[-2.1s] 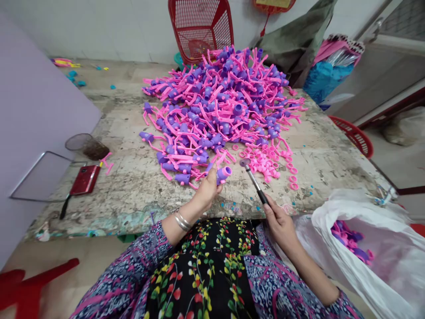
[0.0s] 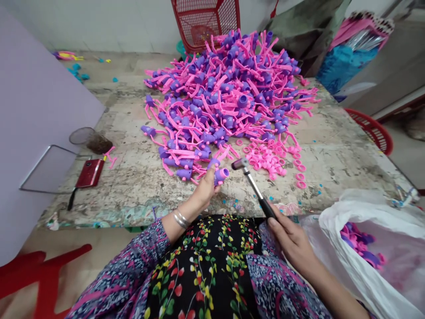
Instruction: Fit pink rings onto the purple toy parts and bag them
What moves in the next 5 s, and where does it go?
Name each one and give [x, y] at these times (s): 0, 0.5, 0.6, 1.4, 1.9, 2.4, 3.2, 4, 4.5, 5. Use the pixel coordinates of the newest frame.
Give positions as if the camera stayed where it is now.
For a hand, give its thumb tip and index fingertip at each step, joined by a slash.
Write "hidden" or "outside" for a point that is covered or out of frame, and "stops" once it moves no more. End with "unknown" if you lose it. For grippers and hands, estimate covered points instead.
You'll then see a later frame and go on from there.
small hammer with black handle: [256, 191] [253, 191] [271, 184] [254, 191] [252, 186] [249, 187] [259, 188] stops
purple toy part with pink legs and ring: [219, 176] [220, 174] [221, 172] [221, 173] [222, 181] [221, 194] hidden hidden hidden hidden
purple toy part with pink legs: [214, 164] [214, 164] [214, 164] [214, 164] [214, 164] [214, 164] [216, 163] [226, 186] [226, 182] [235, 186]
left hand: [215, 161]/[217, 177] [217, 159]/[218, 175] [216, 158]/[218, 175] [218, 158]/[219, 174] [221, 164]/[232, 190] [230, 176]/[230, 198] [219, 167]/[216, 156] [230, 200]/[230, 172] [232, 193]/[231, 179] [228, 192]/[235, 177]
right hand: [272, 221]/[264, 204] [269, 220]/[259, 203] [279, 216]/[270, 195] [274, 217]/[266, 201] [265, 206]/[261, 193] [253, 203]/[250, 187] unknown

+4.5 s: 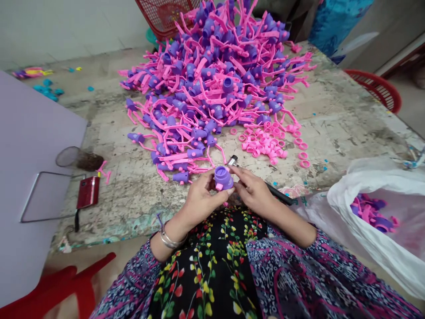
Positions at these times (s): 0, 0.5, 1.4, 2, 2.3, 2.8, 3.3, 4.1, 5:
purple toy part with pink legs: [223, 179] [233, 183] [231, 197] [224, 186] [225, 186] [221, 186] [210, 176] [208, 179] [216, 188]
pink ring: hidden hidden hidden hidden hidden hidden [246, 166] [232, 185] [236, 182]
left hand: [231, 190]/[228, 175] [227, 189]/[231, 173] [232, 209]/[236, 191] [229, 189]/[230, 194] [231, 187]/[235, 193] [220, 178]/[220, 206] [230, 187]/[225, 176] [229, 186]/[229, 186] [220, 185]/[227, 205]
right hand: [237, 183]/[225, 168] [232, 188]/[236, 176] [238, 199]/[231, 189] [232, 191]/[230, 185] [232, 192]/[228, 185] [259, 156]/[256, 148] [247, 167]/[245, 160] [235, 186]/[231, 179] [241, 186]/[236, 176]

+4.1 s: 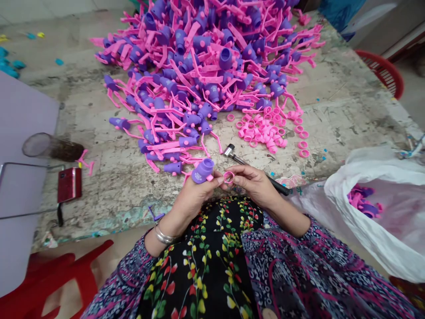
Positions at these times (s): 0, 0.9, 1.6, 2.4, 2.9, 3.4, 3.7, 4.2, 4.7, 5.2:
purple toy part with pink legs: [202, 172] [211, 181] [215, 185] [214, 184] [215, 184] [214, 181] [215, 185] [215, 190] [219, 195] [221, 200]
pink ring: [228, 177] [233, 175] [232, 181] [230, 183] [230, 183] [228, 178] [230, 185] [228, 190] [229, 194] [231, 200]
left hand: [225, 178]/[225, 178] [215, 177]/[222, 198] [218, 182]/[217, 209] [223, 183]/[214, 209] [225, 184]/[214, 205] [224, 181]/[213, 200] [220, 187]/[213, 209] [216, 189]/[213, 208] unknown
right hand: [231, 179]/[227, 171] [238, 178]/[233, 167] [236, 183]/[233, 175] [233, 183]/[231, 177] [232, 184]/[230, 178] [229, 181]/[227, 175] [228, 194]/[228, 181] [226, 197]/[224, 185] [226, 201]/[221, 190] [228, 208]/[221, 197]

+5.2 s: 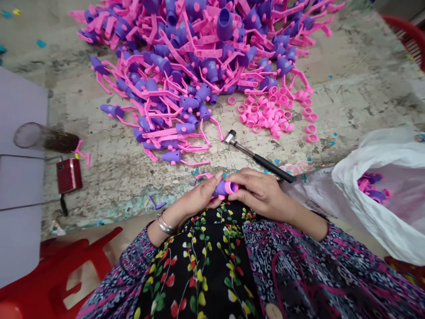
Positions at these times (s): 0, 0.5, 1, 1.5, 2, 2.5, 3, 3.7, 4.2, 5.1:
left hand: [224, 176]/[215, 198] [221, 170]/[217, 195] [221, 171]/[217, 195] [218, 171]/[217, 196] [217, 169]/[217, 196] [224, 172]/[219, 195] [224, 172]/[228, 183] [228, 178]/[226, 187] [224, 174]/[225, 189] [223, 175]/[225, 185]
right hand: [229, 196]/[221, 185] [230, 190]/[226, 173] [227, 192]/[226, 178] [226, 190]/[225, 178] [224, 189]/[226, 179] [243, 139]/[219, 156] [228, 143]/[212, 166] [220, 162]/[210, 163] [219, 158]/[211, 161] [212, 158]/[206, 164]

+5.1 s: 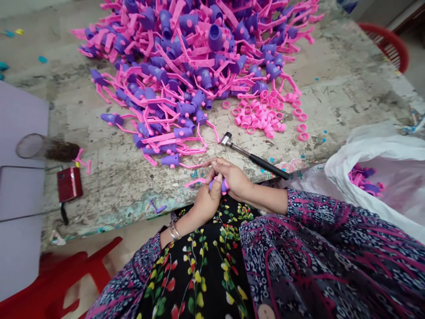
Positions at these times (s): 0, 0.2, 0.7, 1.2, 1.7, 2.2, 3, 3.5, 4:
small hammer with black handle: [254, 159] [254, 159] [254, 159] [251, 155] [252, 156] [261, 136] [246, 152] [250, 154] [250, 154]
purple toy part with pink legs: [218, 184] [219, 181] [215, 178] [206, 176] [196, 166] [192, 154] [203, 156] [252, 151] [380, 165]
pink ring: [226, 184] [227, 179] [221, 175] [211, 171] [199, 157] [197, 146] [210, 149] [264, 142] hidden
left hand: [220, 175]/[224, 186] [215, 169]/[218, 189] [209, 166]/[216, 189] [197, 163]/[215, 184] [184, 153]/[205, 175] [180, 141]/[193, 159] [192, 144]/[210, 165] [255, 187]/[260, 169] [165, 138]/[166, 133]
right hand: [209, 159]/[204, 166] [223, 143]/[204, 162] [223, 151]/[206, 162] [247, 158]/[247, 150] [262, 165]/[263, 160] [262, 168]/[259, 148] [259, 162]/[256, 151] [241, 162]/[242, 168] [390, 151]/[338, 146]

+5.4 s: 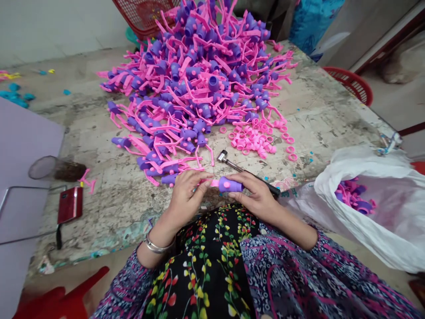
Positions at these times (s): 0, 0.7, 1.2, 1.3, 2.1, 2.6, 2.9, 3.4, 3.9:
purple toy part with pink legs: [226, 185] [222, 186] [216, 186] [215, 185] [204, 178] stops
pink ring: [293, 158] [293, 158] [295, 154] [294, 155] [229, 187] [227, 187] [228, 186] [227, 186] [224, 189]
left hand: [210, 182]/[214, 176] [225, 188]/[223, 210] [213, 179]/[215, 209] [211, 177]/[217, 207] [227, 189]/[221, 180] [227, 190]/[222, 182] [224, 187]/[221, 182] [227, 188]/[222, 183] [226, 191]/[221, 181]
right hand: [230, 194]/[225, 180] [225, 194]/[219, 184] [290, 157]/[298, 151] [290, 157]/[295, 155] [225, 196]/[225, 184] [227, 196]/[226, 185] [229, 194]/[226, 183] [229, 194]/[226, 180] [229, 191]/[225, 185]

